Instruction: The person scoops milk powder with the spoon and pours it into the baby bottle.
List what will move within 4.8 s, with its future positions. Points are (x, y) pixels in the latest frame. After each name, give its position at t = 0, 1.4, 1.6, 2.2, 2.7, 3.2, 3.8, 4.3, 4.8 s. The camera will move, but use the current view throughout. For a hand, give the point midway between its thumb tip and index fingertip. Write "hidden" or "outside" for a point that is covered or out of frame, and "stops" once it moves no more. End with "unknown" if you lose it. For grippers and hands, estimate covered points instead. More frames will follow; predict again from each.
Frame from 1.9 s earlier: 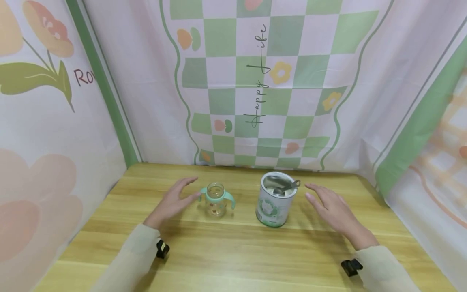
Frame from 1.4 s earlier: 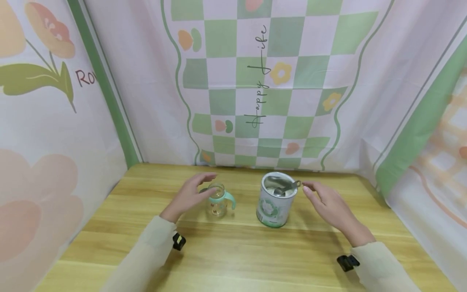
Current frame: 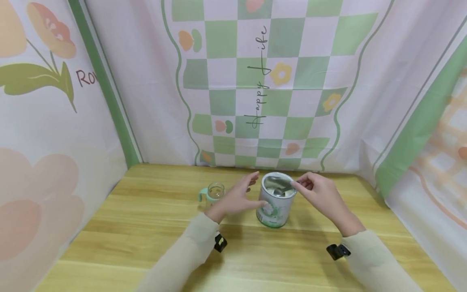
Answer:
metal measuring spoon: (287, 188) (283, 185) (281, 186) (276, 189) (275, 188) (278, 186) (280, 184) (281, 183) (284, 182)
left hand: (272, 187) (286, 185) stops
right hand: (304, 184) (297, 182) (296, 182) (286, 188) (285, 185) (294, 182) (298, 182) (303, 179) (307, 178)

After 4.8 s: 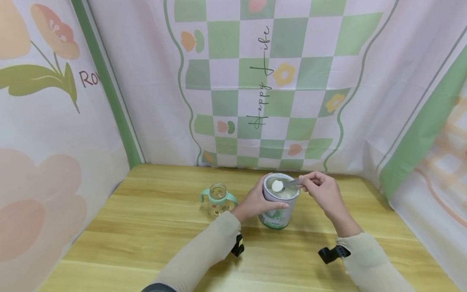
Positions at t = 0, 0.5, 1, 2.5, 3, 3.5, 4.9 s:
metal measuring spoon: (287, 183) (288, 182) (287, 179) (259, 175) (248, 175) (235, 177) (219, 189)
left hand: (290, 188) (289, 187) (284, 185) (235, 188) (233, 195) (231, 196) (228, 197)
right hand: (310, 179) (313, 177) (311, 174) (285, 170) (273, 170) (259, 172) (239, 187)

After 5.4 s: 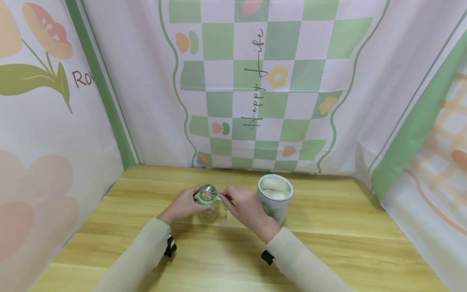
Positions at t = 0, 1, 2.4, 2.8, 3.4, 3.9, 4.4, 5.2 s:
metal measuring spoon: (214, 193) (213, 194) (220, 185) (229, 182) (251, 176) (267, 175) (279, 177) (281, 187)
left hand: (223, 198) (222, 196) (222, 197) (222, 197) (223, 196) (225, 191) (238, 184) (270, 186)
right hand: (231, 196) (231, 203) (240, 182) (251, 177) (274, 170) (291, 170) (303, 171) (298, 182)

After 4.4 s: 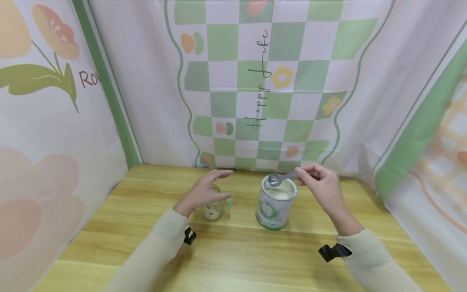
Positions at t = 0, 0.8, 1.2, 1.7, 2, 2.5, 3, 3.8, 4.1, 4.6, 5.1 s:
metal measuring spoon: (283, 177) (285, 187) (284, 188) (281, 188) (280, 188) (276, 190) (273, 190) (277, 187) (279, 186) (280, 185) (283, 185)
left hand: (242, 184) (274, 186) (280, 186) (284, 186) (286, 185) (287, 187) stops
right hand: (306, 171) (301, 182) (298, 183) (295, 185) (293, 185) (287, 189) (282, 191) (293, 181) (297, 180) (301, 180) (308, 180)

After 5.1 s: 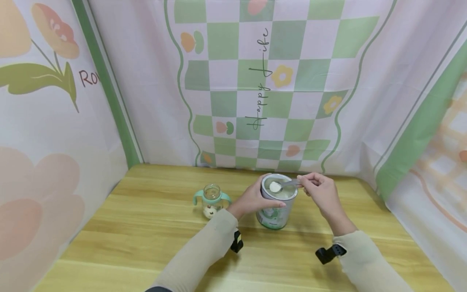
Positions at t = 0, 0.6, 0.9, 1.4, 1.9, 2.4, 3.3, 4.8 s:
metal measuring spoon: (284, 184) (287, 181) (287, 179) (285, 177) (281, 175) (274, 173) (249, 173) (222, 180)
right hand: (308, 179) (312, 175) (312, 173) (310, 171) (306, 169) (299, 167) (274, 165) (245, 172)

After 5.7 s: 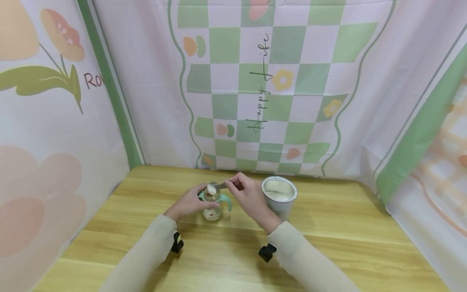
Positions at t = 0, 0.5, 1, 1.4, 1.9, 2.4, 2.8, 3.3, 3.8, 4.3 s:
metal measuring spoon: (218, 187) (218, 190) (218, 193) (218, 195) (218, 196) (218, 193) (221, 189) (223, 185) (226, 181) (233, 178)
right hand: (237, 184) (233, 190) (235, 196) (236, 202) (236, 204) (236, 199) (239, 191) (242, 184) (248, 177) (256, 173)

